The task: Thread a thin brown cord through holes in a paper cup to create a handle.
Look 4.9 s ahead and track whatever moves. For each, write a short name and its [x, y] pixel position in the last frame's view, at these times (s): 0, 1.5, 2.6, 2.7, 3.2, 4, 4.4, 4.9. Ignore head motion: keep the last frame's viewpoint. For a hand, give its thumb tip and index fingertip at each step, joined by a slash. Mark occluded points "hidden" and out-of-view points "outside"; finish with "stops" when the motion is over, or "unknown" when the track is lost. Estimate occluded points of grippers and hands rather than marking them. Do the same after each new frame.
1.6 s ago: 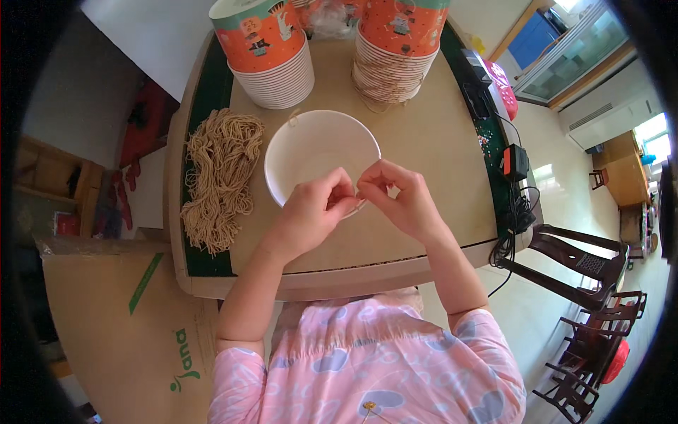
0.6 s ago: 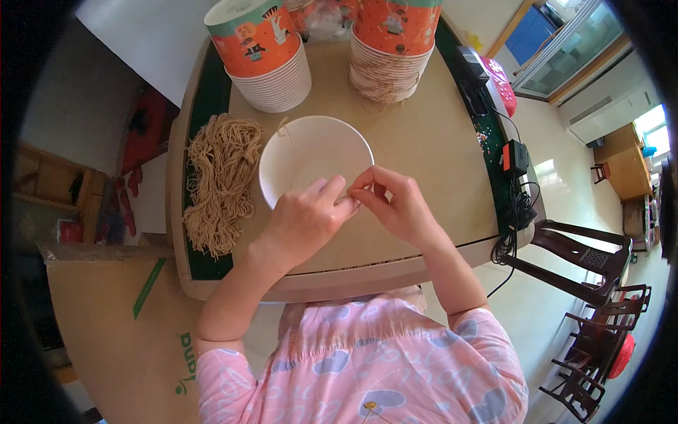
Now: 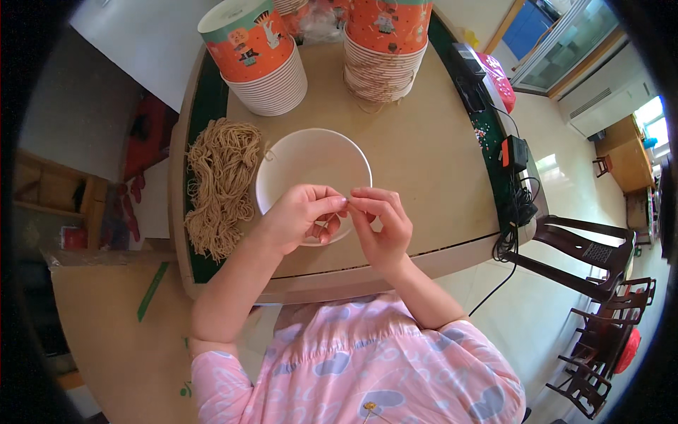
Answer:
orange paper cup with white interior: [314, 178] [308, 187] [311, 194] [310, 196] [310, 198] [310, 203] [308, 200] [312, 205]
thin brown cord: [346, 200] [346, 213] [343, 219] [341, 224] [343, 223] [343, 225] [337, 222] [352, 222]
left hand: [342, 197]/[345, 207] [337, 216]/[344, 209] [330, 221]/[334, 214] [343, 228]/[342, 217] [334, 230]/[333, 223] [331, 227]/[337, 221] [326, 215]/[325, 214] [342, 229]/[341, 237]
right hand: [353, 206]/[357, 200] [353, 217]/[357, 214] [351, 224]/[354, 220] [350, 228]/[354, 223] [352, 229]/[354, 226] [349, 229]/[353, 226] [344, 232]/[351, 230] [362, 222]/[367, 216]

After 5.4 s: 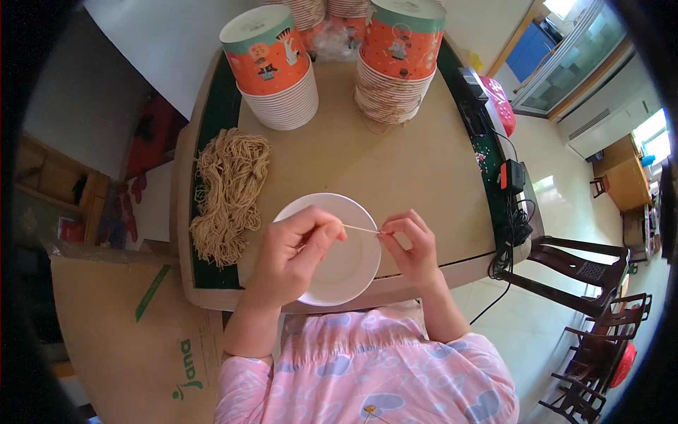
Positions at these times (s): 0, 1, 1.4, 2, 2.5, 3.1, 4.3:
orange paper cup with white interior: [331, 254] [345, 248] [487, 55] [400, 26] [402, 33] stops
orange paper cup with white interior: [265, 50] [265, 50] [265, 50] [265, 50] [263, 61] [265, 62] [318, 195]
thin brown cord: [358, 229] [326, 191] hidden hidden hidden hidden hidden
left hand: [335, 227]/[337, 239] [305, 206]/[303, 198] [299, 163]/[293, 139] [245, 137]/[244, 123] [231, 99]/[232, 97] [230, 89]/[232, 98] [228, 209]/[229, 205]
right hand: [380, 238]/[385, 231] [368, 207]/[366, 205] [543, 79]/[552, 76] [414, 5]/outside [347, 72]/[344, 58] [316, 71]/[316, 76] [384, 200]/[374, 198]

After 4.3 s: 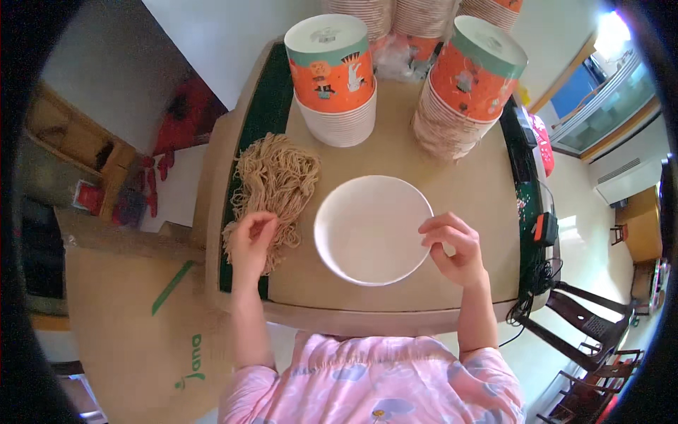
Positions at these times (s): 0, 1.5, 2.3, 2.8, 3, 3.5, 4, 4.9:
orange paper cup with white interior: [374, 230] [385, 246] stops
thin brown cord: hidden hidden [261, 243] [333, 308] [346, 299] [349, 310] [363, 317] [396, 282]
left hand: [272, 221]/[273, 217] [264, 207]/[268, 202] [271, 231]/[267, 227] [345, 328]/[344, 323] [329, 320]/[328, 317] [319, 306]/[317, 300] [344, 311]/[345, 306] [345, 298]/[343, 293]
right hand: [435, 245]/[428, 243] [377, 319]/[368, 322] [375, 319]/[368, 320] [336, 298]/[328, 301] [373, 294]/[361, 291] [396, 310]/[392, 303] [438, 251]/[440, 232] [417, 286]/[416, 274]

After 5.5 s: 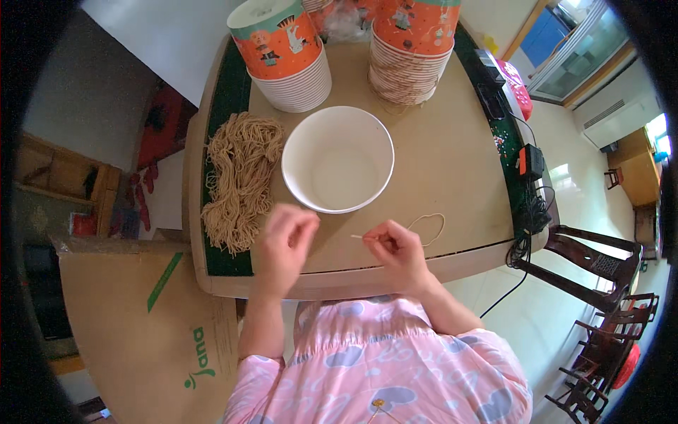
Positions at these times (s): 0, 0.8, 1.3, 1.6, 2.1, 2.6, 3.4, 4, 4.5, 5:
orange paper cup with white interior: [338, 159] [330, 155] [337, 140] stops
thin brown cord: [422, 219] [440, 218] [437, 216] [438, 216] [439, 213] [431, 215] stops
left hand: [312, 226]/[312, 222] [349, 202]/[346, 191] [365, 177]/[364, 171] [369, 175]/[370, 168] [368, 241]/[373, 218] [362, 236]/[355, 242] [364, 235]/[356, 244] [363, 240]/[360, 240] [335, 240]/[338, 219] [335, 236]/[320, 247]
right hand: [368, 240]/[369, 240] [373, 195]/[372, 192] [377, 173]/[375, 168] [376, 169]/[379, 166] [382, 231]/[384, 231] [366, 247]/[369, 245] [369, 242]/[370, 239] [370, 243]/[371, 240] [379, 235]/[381, 235] [377, 234]/[380, 234]

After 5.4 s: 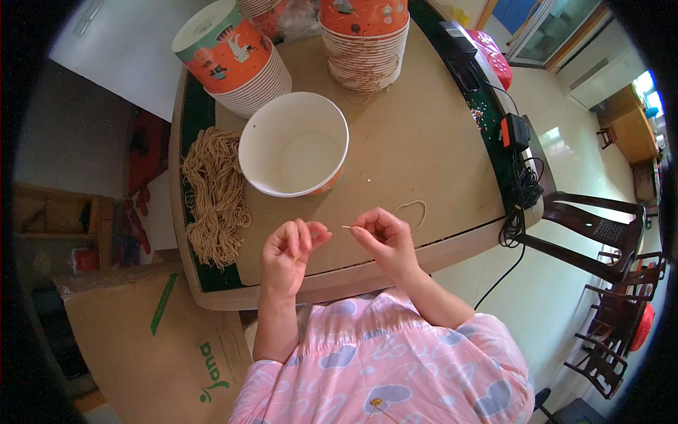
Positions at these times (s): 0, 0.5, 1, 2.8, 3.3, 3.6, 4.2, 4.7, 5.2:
orange paper cup with white interior: [293, 145] [293, 145] [294, 142] [295, 141] [294, 170] [293, 170] [296, 163] [300, 154] [292, 161]
thin brown cord: [409, 205] [417, 203] [416, 202] [349, 182] [335, 180] [332, 177] [339, 168] [323, 170] [306, 227]
left hand: [307, 242]/[292, 255] [301, 155]/[314, 145] [323, 172]/[328, 161] [343, 197]/[347, 197] [345, 194]/[345, 163] [335, 185]/[331, 181] [330, 187]/[343, 172] [330, 171]/[329, 168] [328, 168]/[335, 177]
right hand: [353, 230]/[357, 230] [346, 174]/[350, 178] [340, 175]/[343, 175] [338, 150]/[337, 145] [344, 172]/[342, 169] [342, 174]/[339, 172] [343, 155]/[340, 155] [340, 166]/[341, 163] [340, 176]/[337, 166]

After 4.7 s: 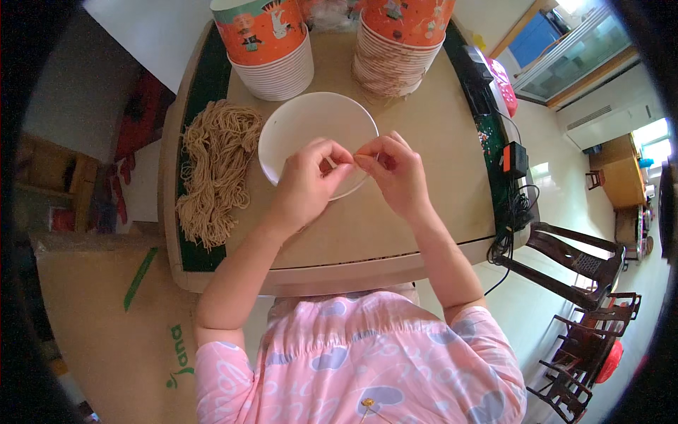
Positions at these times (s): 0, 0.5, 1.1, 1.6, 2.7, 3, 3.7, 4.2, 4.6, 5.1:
thin brown cord: [341, 162] [316, 216] [315, 213] [311, 214] [312, 214] [312, 214] [306, 222] [353, 165] stops
right hand: [358, 161]/[359, 159] [358, 171]/[359, 160] [372, 168]/[371, 161] [359, 173]/[362, 170] [352, 179]/[355, 162] [353, 177]/[358, 165] [351, 176]/[351, 168] [354, 174]/[357, 169] [360, 174]/[358, 172] [361, 172]/[360, 172]

